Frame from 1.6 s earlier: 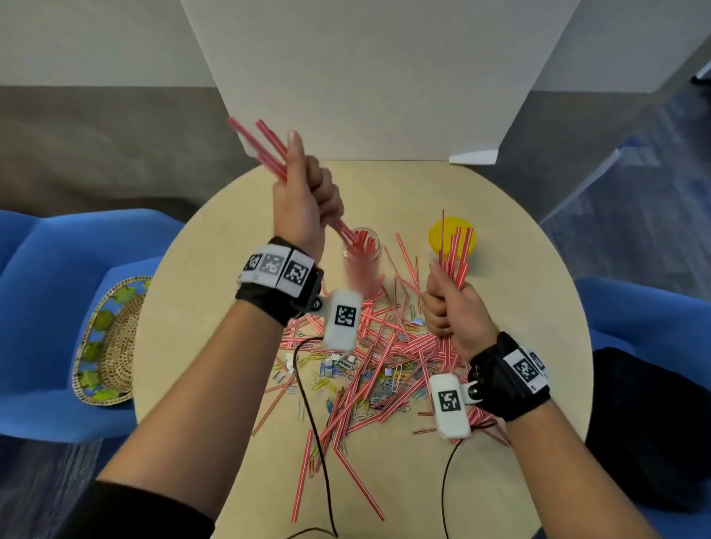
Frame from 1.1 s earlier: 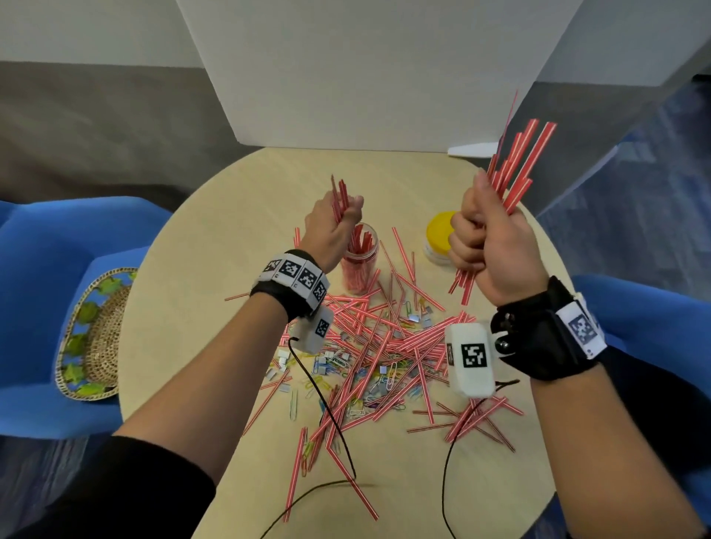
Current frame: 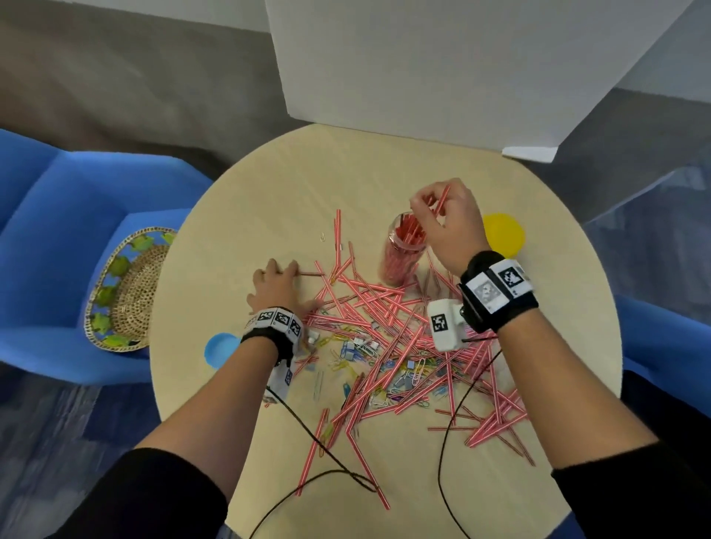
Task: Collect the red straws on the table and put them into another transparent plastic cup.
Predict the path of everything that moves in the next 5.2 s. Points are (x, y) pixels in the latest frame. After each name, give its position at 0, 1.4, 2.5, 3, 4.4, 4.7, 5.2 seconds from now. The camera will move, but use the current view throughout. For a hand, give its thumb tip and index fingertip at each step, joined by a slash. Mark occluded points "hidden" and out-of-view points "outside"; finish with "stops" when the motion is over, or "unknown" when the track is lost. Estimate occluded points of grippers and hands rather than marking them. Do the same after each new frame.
bunch of red straws: hidden (359, 304) (369, 292) (351, 322) (404, 201) (414, 231) hidden
bunch of red straws: hidden (472, 339) (463, 329) (478, 311) (511, 329) (504, 312) (536, 138)
left hand: (324, 304)/(297, 271) (376, 329)/(387, 295) (369, 296)/(371, 290) (352, 338)/(358, 332) (429, 188)/(412, 215) (421, 188)/(418, 209) (328, 287)/(310, 261)
right hand: (413, 198)/(415, 205) (456, 343)/(510, 341) (457, 330)/(452, 324) (469, 307)/(458, 309) (498, 293)/(510, 329) (491, 279)/(501, 315) (536, 105)/(515, 161)

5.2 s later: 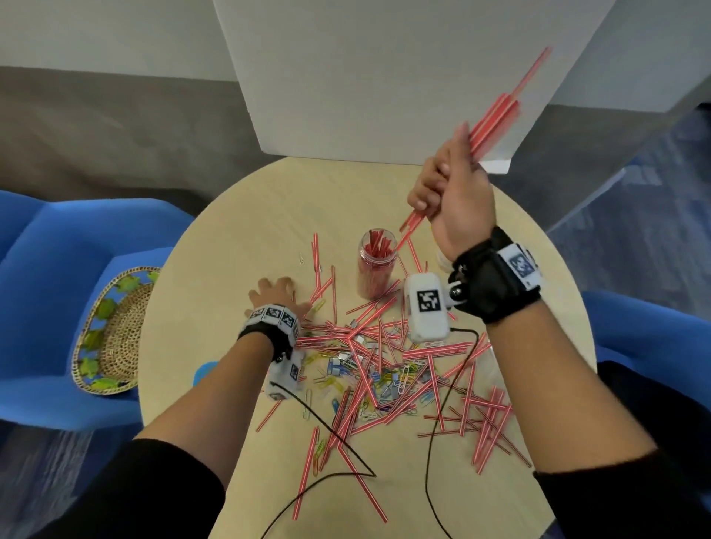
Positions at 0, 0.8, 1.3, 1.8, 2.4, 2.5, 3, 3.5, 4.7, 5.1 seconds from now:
bunch of red straws: (464, 156) (397, 214) (384, 226) (377, 241) (370, 262) (369, 261) hidden hidden hidden hidden
bunch of red straws: hidden hidden hidden hidden hidden hidden (316, 263) (325, 281) (311, 293) (313, 291)
bunch of red straws: hidden hidden hidden hidden hidden hidden hidden (408, 309) (432, 302) (479, 320)
left hand: (310, 307)/(291, 284) (309, 317)/(290, 294) (308, 317)/(290, 294) (309, 318)/(290, 293) (310, 319)/(290, 293) (311, 319)/(289, 293) (334, 279)/(311, 278) (321, 288)/(313, 298) (311, 298)/(312, 296) (307, 297)/(318, 289)
right hand: (461, 128)/(450, 175) (385, 196)/(382, 224) (370, 220)/(379, 218) (381, 221)/(383, 222) (372, 251)/(364, 250) (369, 243)/(362, 242) (405, 295)/(437, 272) (406, 311)/(401, 306) (431, 303)/(423, 302) (475, 315)/(476, 323)

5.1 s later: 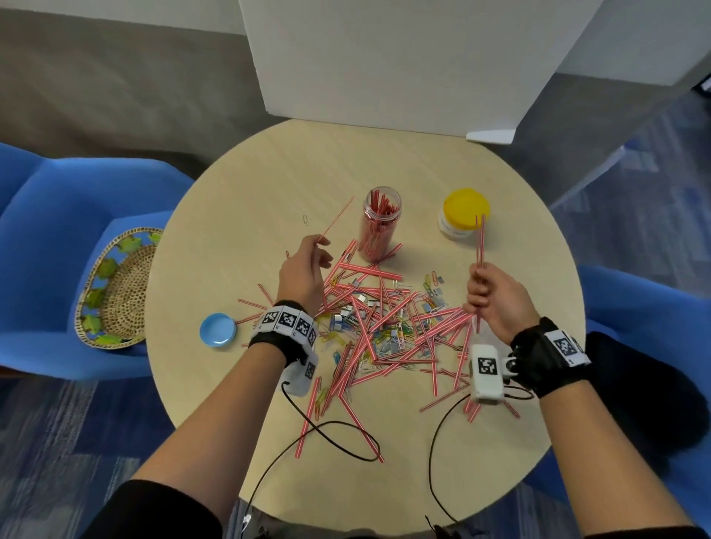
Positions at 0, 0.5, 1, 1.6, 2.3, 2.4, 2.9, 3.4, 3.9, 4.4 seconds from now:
bunch of red straws: (479, 273) (469, 318) (450, 318) (463, 284) (497, 290) (515, 302) (550, 365) (558, 358) (549, 320) (489, 270)
bunch of red straws: hidden hidden hidden hidden hidden hidden (469, 371) (459, 366) (410, 287) (350, 146)
left hand: (314, 248)/(325, 241) (352, 315)/(358, 326) (403, 360)/(404, 334) (427, 331)/(404, 327) (413, 304)/(415, 313) (438, 321)/(443, 318) (465, 366)/(463, 366) (459, 364)/(455, 355) (416, 279)/(421, 280) (360, 146)/(363, 137)
right hand: (476, 270)/(476, 276) (473, 315)/(461, 314) (449, 323)/(449, 321) (466, 287)/(460, 294) (496, 303)/(489, 316) (514, 304)/(507, 315) (535, 347)/(545, 375) (542, 347)/(536, 357) (535, 306)/(537, 322) (481, 251)/(484, 277)

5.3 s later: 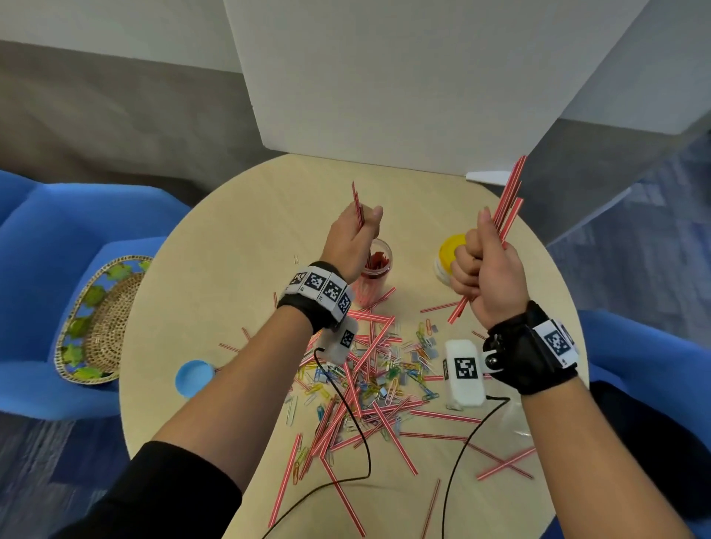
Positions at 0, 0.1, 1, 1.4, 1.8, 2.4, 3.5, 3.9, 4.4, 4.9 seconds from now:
bunch of red straws: (491, 236) (491, 236) (430, 172) (385, 247) (372, 256) (361, 269) hidden hidden hidden hidden
bunch of red straws: hidden hidden hidden hidden hidden hidden (324, 305) (326, 305) (331, 305) (328, 324)
bunch of red straws: hidden hidden hidden hidden hidden hidden (347, 325) (382, 304) (388, 333) (365, 343)
left hand: (378, 207)/(374, 232) (384, 218)/(374, 239) (307, 257)/(300, 240) (299, 326)/(276, 292) (300, 326)/(276, 290) (298, 325)/(274, 287) (312, 310)/(321, 304) (330, 312)/(317, 307) (319, 313)/(319, 317) (315, 329)/(313, 329)
right hand: (484, 211)/(491, 258) (484, 211)/(492, 257) (422, 151)/(411, 196) (374, 234)/(378, 242) (365, 250)/(364, 250) (365, 253)/(360, 254) (357, 323)/(353, 323) (377, 305)/(374, 297) (366, 346)/(376, 342) (363, 352)/(365, 352)

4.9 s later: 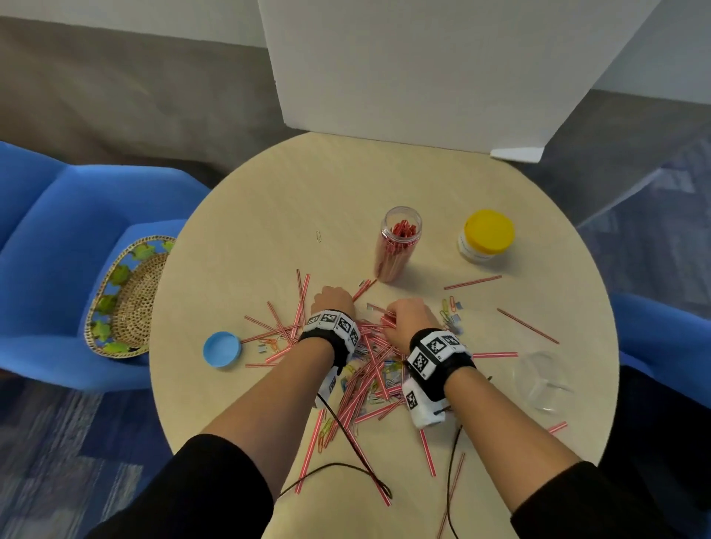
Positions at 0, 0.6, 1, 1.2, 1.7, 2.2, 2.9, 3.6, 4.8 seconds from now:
bunch of red straws: (351, 299) (317, 280) (305, 243) (334, 286) (331, 333) (335, 310) (350, 154) (399, 204) (395, 222)
bunch of red straws: (389, 318) (410, 293) (430, 271) (395, 341) (376, 353) (381, 346) (426, 346) (495, 254) (435, 185)
left hand: (338, 304)/(336, 304) (311, 284)/(320, 271) (308, 256)/(316, 251) (334, 297)/(340, 297) (345, 336)/(342, 329) (340, 308)/(339, 308) (372, 136)/(355, 170) (415, 197)/(405, 212) (395, 211)/(388, 207)
right hand: (387, 327)/(389, 326) (410, 294)/(400, 299) (414, 262)/(409, 275) (368, 348)/(391, 360) (361, 367)/(381, 370) (381, 356)/(389, 351) (423, 322)/(408, 326) (494, 213)/(500, 246) (428, 161)/(420, 181)

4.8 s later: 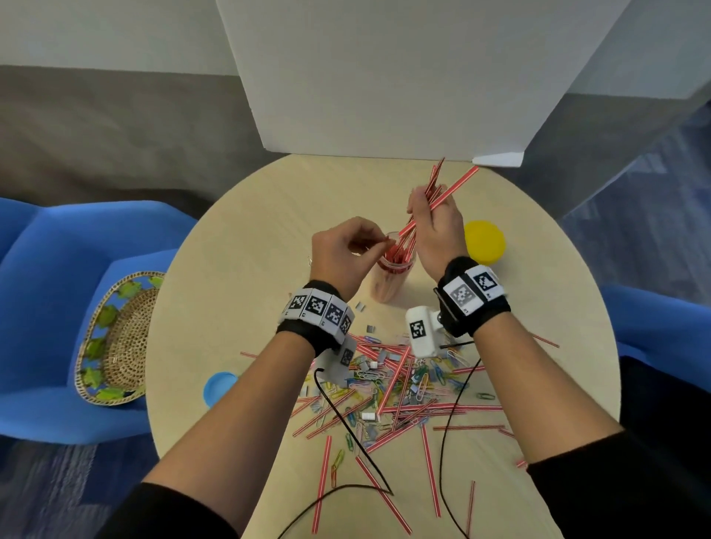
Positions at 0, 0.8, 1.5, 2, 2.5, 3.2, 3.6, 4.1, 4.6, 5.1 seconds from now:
bunch of red straws: (425, 211) (399, 246) (389, 258) (385, 258) hidden hidden hidden hidden hidden hidden
bunch of red straws: hidden hidden hidden hidden (303, 339) (311, 342) (312, 322) (306, 306) (321, 295) (332, 212)
bunch of red straws: hidden hidden hidden hidden (356, 340) (369, 336) (386, 349) (414, 336) (431, 361) (457, 323)
left hand: (388, 240)/(381, 237) (319, 320)/(300, 297) (320, 322)/(298, 299) (316, 329)/(295, 320) (307, 360)/(296, 336) (309, 351)/(304, 356) (310, 328)/(305, 331) (303, 299)/(316, 312) (320, 285)/(326, 283) (338, 175)/(336, 223)
right hand: (417, 189)/(410, 208) (394, 246)/(394, 249) (388, 237)/(378, 241) (391, 244)/(384, 246) (363, 349)/(364, 337) (369, 337)/(373, 334) (376, 336)/(378, 337) (411, 320)/(404, 320) (413, 348)/(412, 351) (441, 299)/(453, 330)

